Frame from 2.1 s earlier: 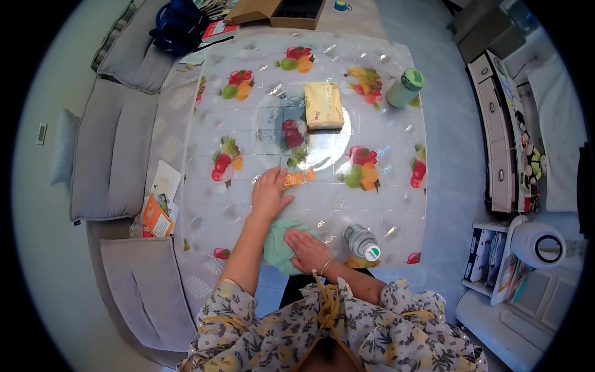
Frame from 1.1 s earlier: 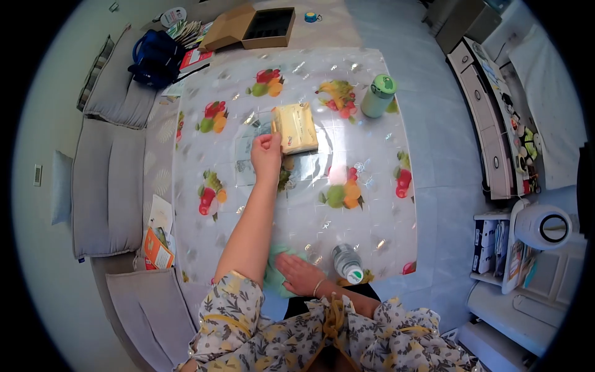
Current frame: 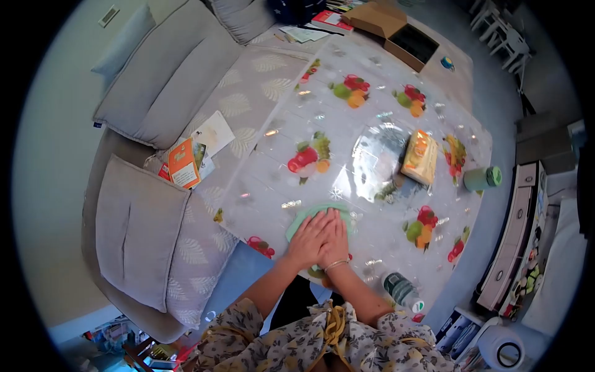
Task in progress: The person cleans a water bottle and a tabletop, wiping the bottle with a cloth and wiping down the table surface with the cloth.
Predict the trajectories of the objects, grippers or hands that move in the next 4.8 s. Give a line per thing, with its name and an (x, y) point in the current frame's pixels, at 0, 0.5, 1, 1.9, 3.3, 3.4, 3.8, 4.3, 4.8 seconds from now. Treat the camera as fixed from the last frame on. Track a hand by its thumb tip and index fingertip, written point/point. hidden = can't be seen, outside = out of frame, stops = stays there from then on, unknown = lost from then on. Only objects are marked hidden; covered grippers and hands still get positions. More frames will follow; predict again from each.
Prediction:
green cleaning cloth: (319, 228) (308, 161) (305, 116) (251, 197) (347, 271) (348, 269) (334, 232) (326, 236) (356, 289)
left hand: (328, 244)/(333, 221) (317, 168)/(318, 146) (314, 116)/(314, 99) (257, 205)/(254, 184) (350, 287)/(354, 267) (348, 282)/(353, 264) (340, 231)/(350, 214) (325, 241)/(338, 223) (350, 301)/(365, 286)
right hand: (314, 237)/(321, 213) (307, 166)/(317, 145) (305, 119)/(312, 100) (247, 204)/(249, 182) (344, 287)/(351, 269) (343, 285)/(352, 267) (334, 233)/(346, 216) (323, 241)/(337, 225) (348, 299)/(362, 287)

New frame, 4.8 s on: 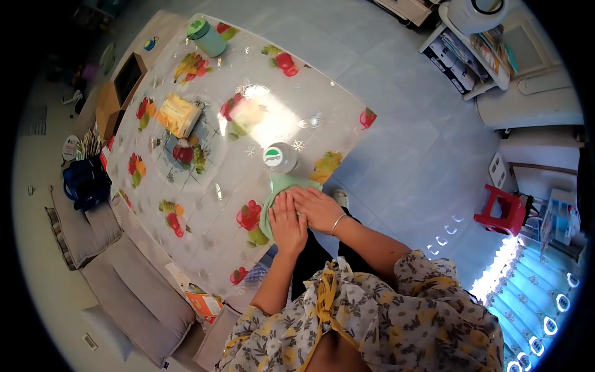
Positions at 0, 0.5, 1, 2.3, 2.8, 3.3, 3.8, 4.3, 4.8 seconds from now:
green cleaning cloth: (289, 205) (327, 159) (325, 121) (327, 108) (286, 85) (260, 72) (248, 38) (227, 29) (193, 56)
left hand: (303, 213)/(288, 194) (339, 159)/(327, 138) (329, 119)/(315, 101) (326, 101)/(303, 100) (286, 76)/(263, 83) (258, 65)/(239, 75) (248, 30)/(235, 43) (221, 32)/(215, 52) (215, 38)/(214, 60)
right hand: (302, 215)/(289, 196) (334, 161)/(327, 145) (327, 122)/(317, 108) (328, 104)/(308, 105) (289, 82)/(270, 88) (261, 69)/(245, 78) (251, 31)/(240, 40) (222, 27)/(212, 35) (192, 57)/(179, 65)

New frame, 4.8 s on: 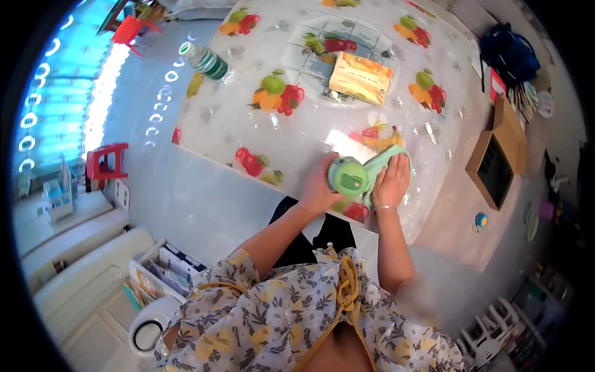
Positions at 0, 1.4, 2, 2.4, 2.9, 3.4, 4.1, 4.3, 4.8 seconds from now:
green cleaning cloth: (381, 169) (388, 139) (384, 150) (409, 152) (405, 117) (409, 102) (400, 74) (396, 60) (382, 30)
green lidded drinking bottle: (346, 176) (323, 165) stops
yellow tissue pack: (361, 78) (361, 78) (361, 78) (361, 78) (361, 78) (361, 78) (353, 72) (342, 65) (340, 56)
left hand: (347, 190)/(335, 157) (397, 158)/(386, 135) (400, 163)/(388, 143) (420, 158)/(404, 144) (428, 128)/(408, 110) (423, 114)/(407, 93) (412, 85)/(392, 67) (405, 70)/(385, 53) (398, 36)/(379, 23)
right hand: (383, 169)/(397, 154) (401, 151)/(388, 130) (403, 153)/(390, 138) (423, 151)/(410, 138) (423, 110)/(407, 99) (423, 91)/(410, 86) (410, 63)/(397, 57) (405, 49)/(392, 44) (396, 15)/(383, 11)

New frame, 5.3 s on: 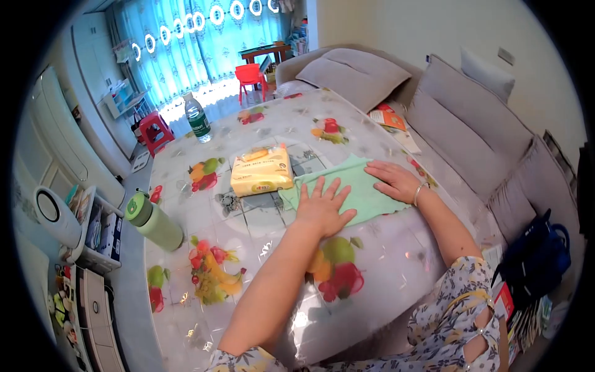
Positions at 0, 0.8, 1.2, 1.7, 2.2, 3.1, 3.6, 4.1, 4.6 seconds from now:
green cleaning cloth: (346, 193) (386, 227) (355, 273) (238, 343) (199, 351) (177, 301) (204, 352) (274, 300) (333, 219)
right hand: (378, 185)/(369, 170) (429, 213)/(418, 199) (400, 270)/(393, 242) (281, 347)/(260, 316) (222, 345)/(202, 315) (188, 290)/(173, 276) (237, 371)/(207, 347) (320, 288)/(305, 262) (369, 191)/(355, 176)

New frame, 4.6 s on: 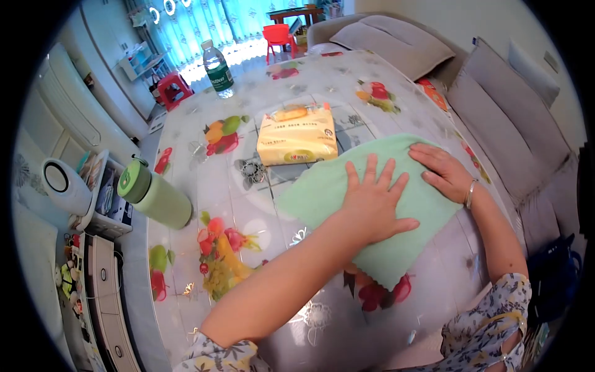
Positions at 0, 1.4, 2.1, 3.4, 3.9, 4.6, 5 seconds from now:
green cleaning cloth: (381, 205) (275, 318) (233, 240) (196, 334) (209, 359) (357, 318) (416, 278)
left hand: (414, 225)/(401, 172) (298, 359)/(277, 305) (259, 260)/(224, 210) (220, 368)/(194, 331) outside/(216, 358) (381, 361)/(393, 321) (440, 309)/(447, 263)
right hand: (426, 177)/(412, 156) (293, 305)/(278, 272) (230, 204)/(222, 184) (204, 321)/(196, 293) outside/(218, 351) (420, 313)/(424, 284) (473, 256)/(475, 230)

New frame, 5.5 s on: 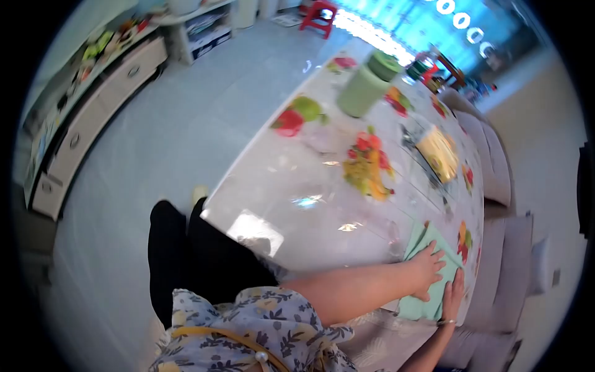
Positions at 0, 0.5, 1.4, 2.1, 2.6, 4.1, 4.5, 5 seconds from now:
green cleaning cloth: (430, 274) (354, 238) (270, 201) (275, 154) (301, 116) (232, 206) (236, 210) (222, 219)
left hand: (427, 299)/(442, 274) (332, 290)/(356, 249) (256, 253)/(275, 193) (278, 175)/(276, 121) (301, 126)/(289, 88) (243, 233)/(242, 213) (253, 239)/(251, 220) (243, 228)/(231, 205)
right hand: (448, 284)/(459, 269) (376, 251)/(395, 223) (298, 200)/(310, 159) (287, 121)/(291, 96) (297, 85)/(303, 72) (295, 154)/(280, 155) (294, 151)/(278, 161) (268, 170)/(266, 174)

